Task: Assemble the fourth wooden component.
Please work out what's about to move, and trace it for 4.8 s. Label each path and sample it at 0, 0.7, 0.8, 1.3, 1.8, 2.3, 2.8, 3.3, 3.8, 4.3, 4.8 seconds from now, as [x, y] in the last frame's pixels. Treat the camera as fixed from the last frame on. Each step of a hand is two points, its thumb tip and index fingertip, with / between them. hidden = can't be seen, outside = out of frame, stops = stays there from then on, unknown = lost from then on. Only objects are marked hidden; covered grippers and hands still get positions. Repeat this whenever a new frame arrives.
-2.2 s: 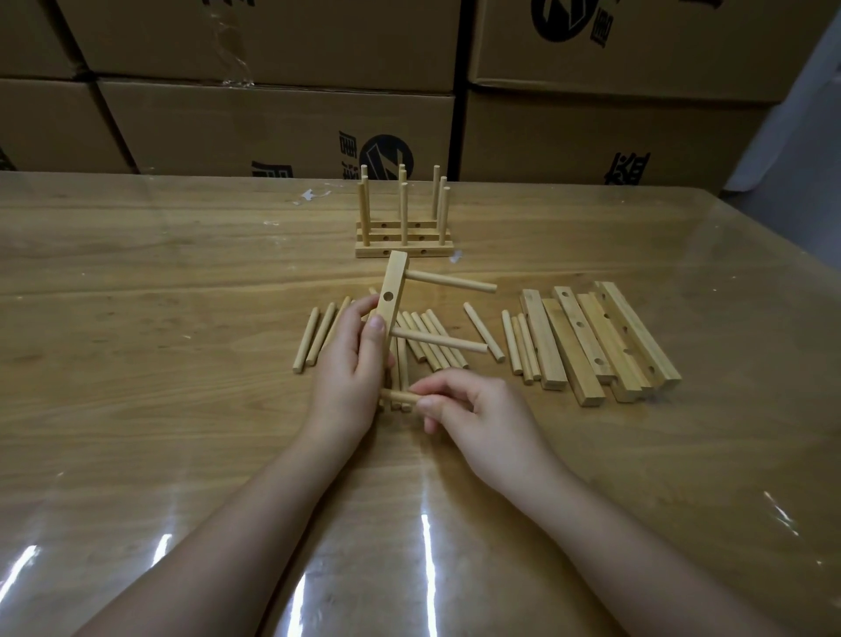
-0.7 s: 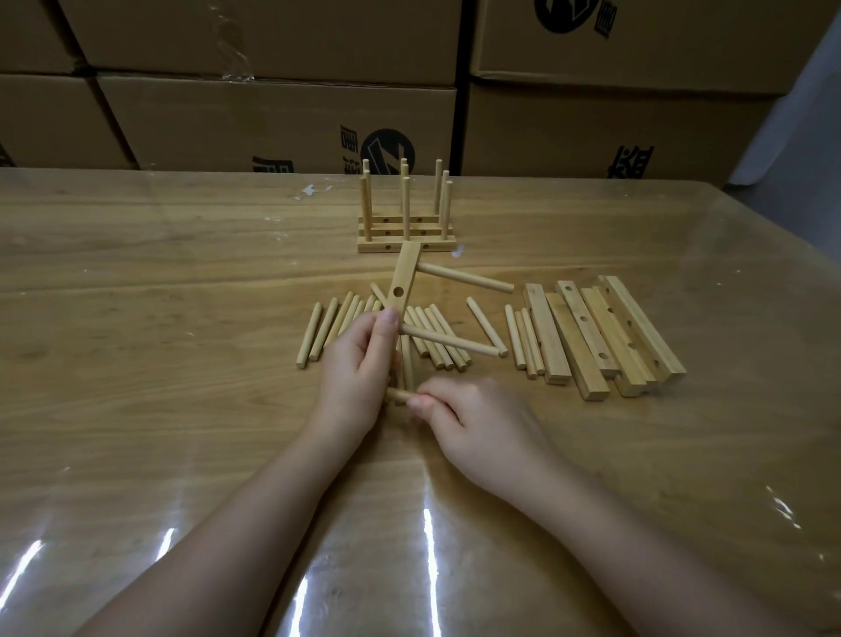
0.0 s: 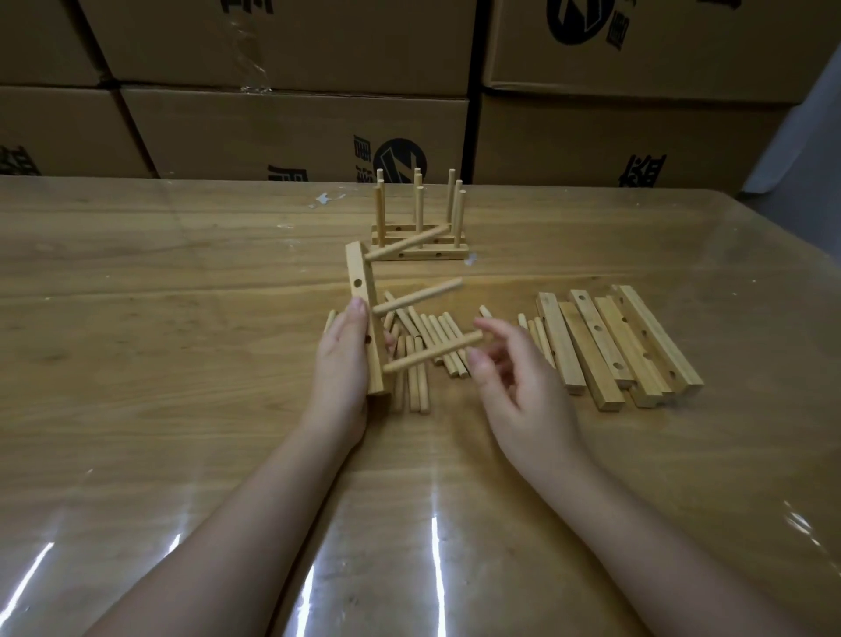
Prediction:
wooden bar with pegs: [367, 317] [390, 326] [392, 323] [419, 331] [419, 351] [423, 352] [425, 354] [421, 349] [403, 335] [427, 348] [431, 353]
round wooden dowel: [434, 352] [429, 329] [454, 336] [512, 344] [520, 345] [520, 343] [515, 347] [514, 347] [485, 296] [511, 333] [522, 339]
left hand: [357, 298]/[386, 316] [378, 303]/[409, 311] [387, 305]/[408, 309] [439, 361]/[437, 319] [451, 369]/[454, 341] [452, 371]/[455, 348] [452, 373]/[455, 348] [452, 369]/[454, 342] [426, 337]/[439, 325] [431, 336]/[447, 336] [437, 350]/[440, 333]
right hand: [471, 352]/[465, 317] [443, 391]/[442, 386] [464, 373]/[457, 354] [522, 329]/[490, 349] [524, 327]/[499, 348] [526, 327]/[498, 351] [518, 326]/[495, 352] [511, 329]/[490, 349] [464, 354]/[466, 341] [542, 302]/[504, 295] [526, 325]/[500, 332]

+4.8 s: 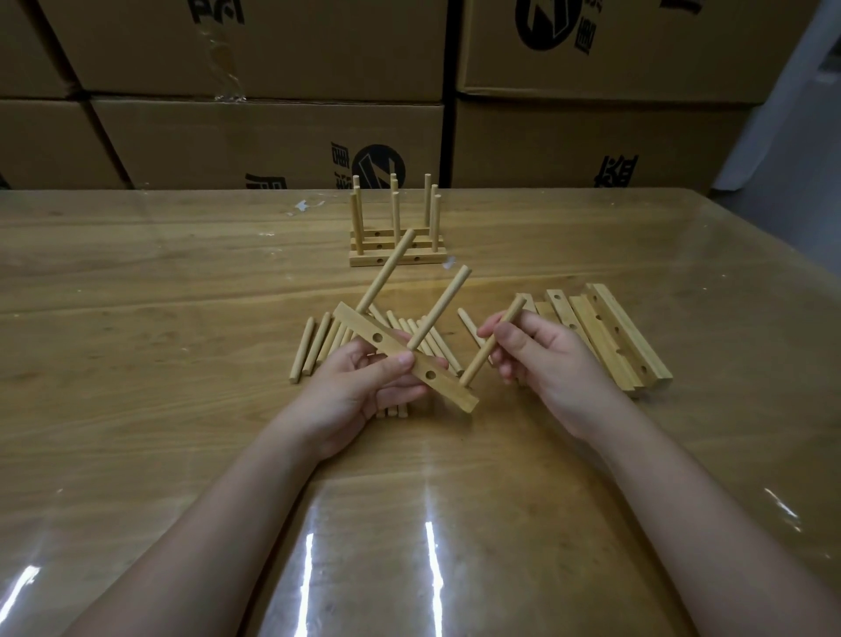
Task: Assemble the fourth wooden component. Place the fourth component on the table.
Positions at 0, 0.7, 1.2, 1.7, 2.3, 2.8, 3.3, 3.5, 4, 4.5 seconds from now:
wooden bar with pegs: [406, 357] [404, 354] [381, 332] [372, 332] [367, 328] [405, 284] [392, 273] [392, 273] [393, 260] [392, 251]
round wooden dowel: [493, 340] [488, 338] [455, 288] [440, 284] [432, 278] [457, 233] [430, 231] [430, 232] [430, 225] [428, 216]
left hand: [410, 354]/[416, 337] [408, 354]/[413, 335] [385, 332]/[394, 314] [385, 329]/[403, 316] [386, 328]/[407, 322] [404, 342]/[414, 330] [412, 354]/[418, 341] stops
right hand: [496, 327]/[472, 335] [492, 318]/[474, 331] [458, 356]/[454, 332] [448, 347]/[445, 328] [436, 341]/[437, 328] [466, 291]/[464, 275] [445, 272]/[443, 259] [444, 270]/[442, 260] [441, 260]/[446, 251] [438, 253]/[447, 246]

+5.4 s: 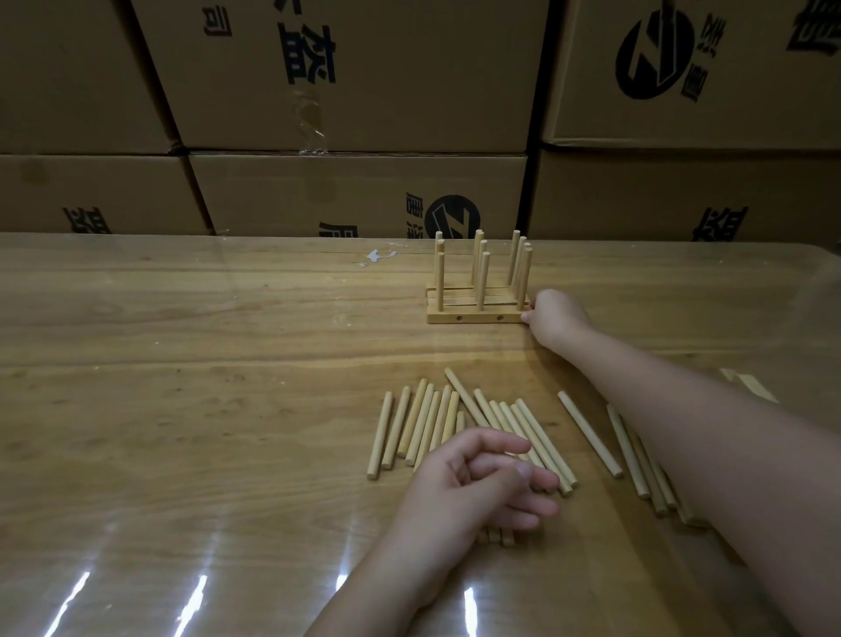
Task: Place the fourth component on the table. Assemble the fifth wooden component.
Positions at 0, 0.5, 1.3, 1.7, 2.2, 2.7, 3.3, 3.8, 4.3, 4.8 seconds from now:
wooden bar with drilled holes: [692, 484] [692, 484] [692, 484] [690, 467] [608, 466] [575, 499] [645, 508] [556, 422] [524, 425] [514, 432]
round wooden dowel: [669, 476] [669, 476] [669, 476] [669, 476] [669, 476] [669, 476] [669, 476] [669, 476] [646, 486] [668, 479]
left hand: [527, 465]/[528, 448] [523, 456]/[528, 458] [525, 448]/[522, 467] [526, 450]/[526, 466] [528, 450]/[526, 452] [499, 439]/[503, 430] [550, 488]/[560, 483] [506, 451]/[509, 401] [505, 449]/[516, 409] [513, 465]/[506, 408]
right hand: [521, 313]/[530, 317] [562, 328]/[564, 311] [647, 465]/[668, 411] [658, 452]/[665, 409] [622, 464]/[582, 439] [638, 442]/[571, 451] [680, 432]/[659, 394] [633, 454]/[624, 417] [612, 461]/[611, 419] [625, 451]/[618, 434]

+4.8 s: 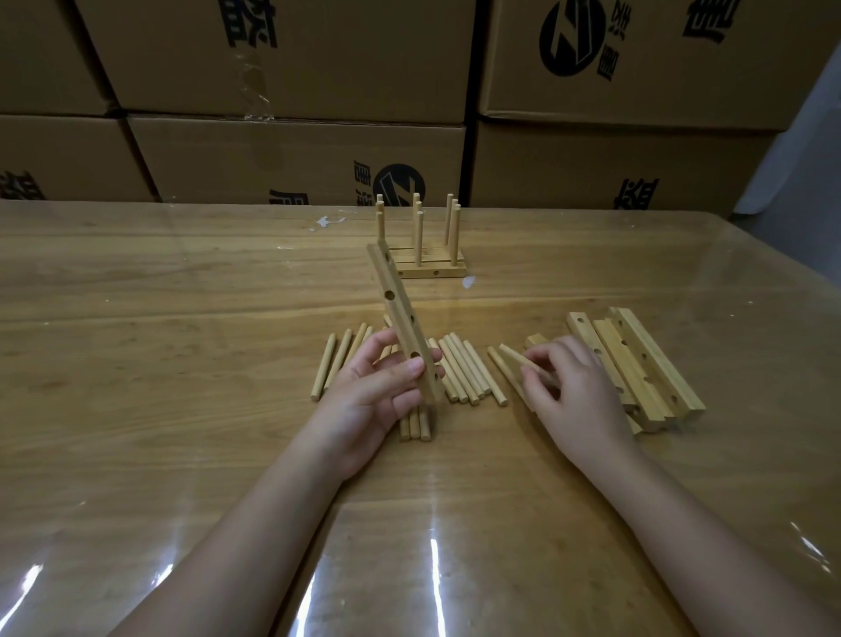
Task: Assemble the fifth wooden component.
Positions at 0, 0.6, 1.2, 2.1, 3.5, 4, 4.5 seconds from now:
wooden bar with drilled holes: [405, 322] [391, 346] [404, 367] [437, 380] [444, 382] stops
round wooden dowel: [532, 366] [537, 373] [542, 351] [522, 365] [530, 375] stops
left hand: [423, 370]/[423, 332] [426, 378]/[429, 340] [410, 358]/[436, 365] [438, 369]/[457, 336] [447, 379]/[470, 343] stops
right hand: [522, 367]/[519, 355] [524, 370]/[522, 359] [535, 352]/[532, 336] [503, 366]/[501, 344] [507, 362]/[502, 355] [507, 359]/[487, 366] [502, 363]/[496, 357]

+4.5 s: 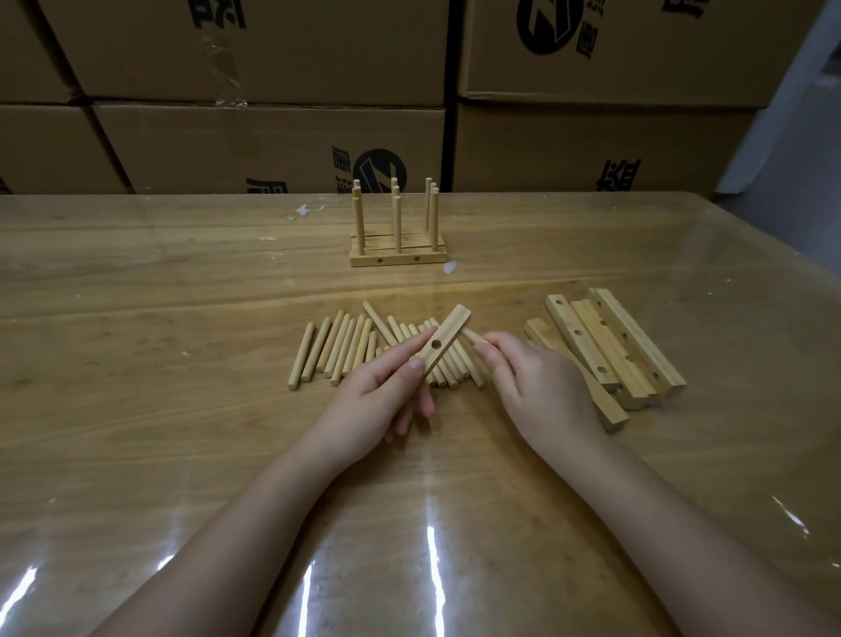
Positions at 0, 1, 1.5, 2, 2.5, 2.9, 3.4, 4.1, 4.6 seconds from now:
wooden bar with drilled holes: [419, 366] [412, 363] [411, 366] [411, 362] [382, 347] [381, 348] [375, 346] [379, 348] [391, 352]
round wooden dowel: [499, 356] [494, 348] [494, 354] [493, 346] [446, 283] [440, 280] [412, 260] [427, 269] [458, 287]
round wooden dowel: [491, 361] [491, 361] [491, 361] [491, 361] [491, 361] [511, 355] [516, 311] [472, 351] [438, 364]
left hand: [425, 363]/[445, 326] [414, 357]/[435, 325] [413, 358]/[436, 324] [414, 357]/[434, 322] [374, 329]/[400, 317] [374, 330]/[411, 330] [367, 328]/[405, 331] [370, 326]/[404, 319] [385, 333]/[416, 332]
right hand: [478, 345]/[474, 340] [481, 346]/[487, 343] [484, 345]/[474, 363] [497, 325]/[472, 347] [515, 353]/[531, 330] [517, 353]/[534, 352] [517, 327]/[496, 320] [479, 349]/[459, 344] [448, 368]/[429, 361]

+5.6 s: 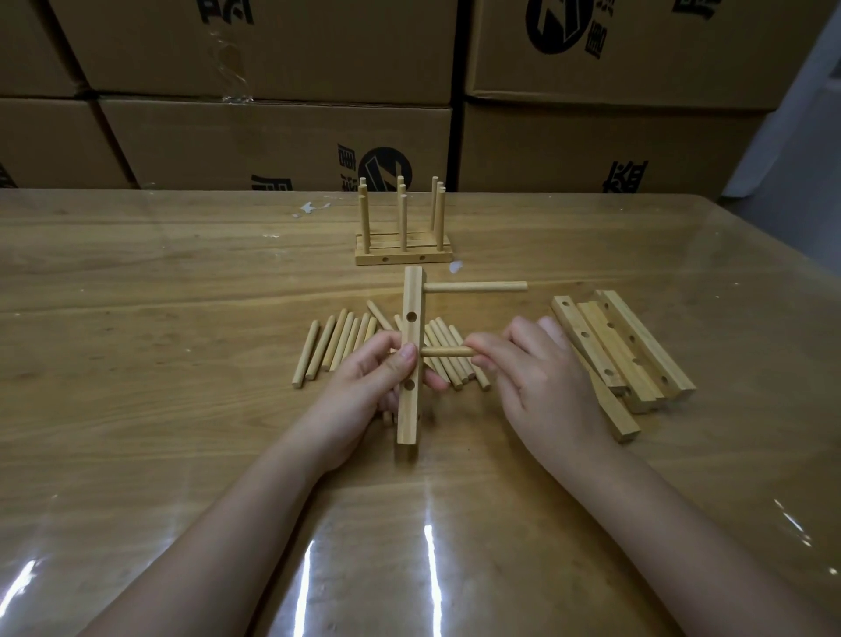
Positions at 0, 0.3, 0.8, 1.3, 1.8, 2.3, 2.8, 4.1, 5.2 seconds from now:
wooden bar with drilled holes: [410, 353] [410, 353] [411, 357] [413, 362] [416, 364] [410, 359] [412, 363] [383, 338] [382, 334]
round wooden dowel: [476, 286] [477, 285] [479, 294] [484, 302] [487, 306] [483, 307] [488, 318] [375, 245] [368, 243]
round wooden dowel: [470, 352] [471, 352] [472, 358] [475, 366] [477, 369] [472, 365] [472, 371] [391, 283] [392, 279]
round wooden dowel: [473, 365] [473, 365] [473, 365] [473, 365] [473, 365] [473, 365] [473, 365] [473, 365] [483, 346]
left hand: [416, 352]/[433, 356] [420, 352]/[436, 354] [419, 352]/[435, 354] [423, 359]/[432, 364] [425, 360]/[438, 363] [421, 350]/[435, 366] [424, 349]/[440, 367] [369, 318]/[411, 326] [369, 318]/[408, 324]
right hand: [484, 350]/[469, 345] [481, 347]/[468, 344] [483, 359]/[469, 350] [481, 368]/[465, 360] [478, 365]/[459, 367] [464, 365]/[463, 363] [470, 370]/[465, 380] [501, 343]/[487, 336] [498, 341]/[489, 369]

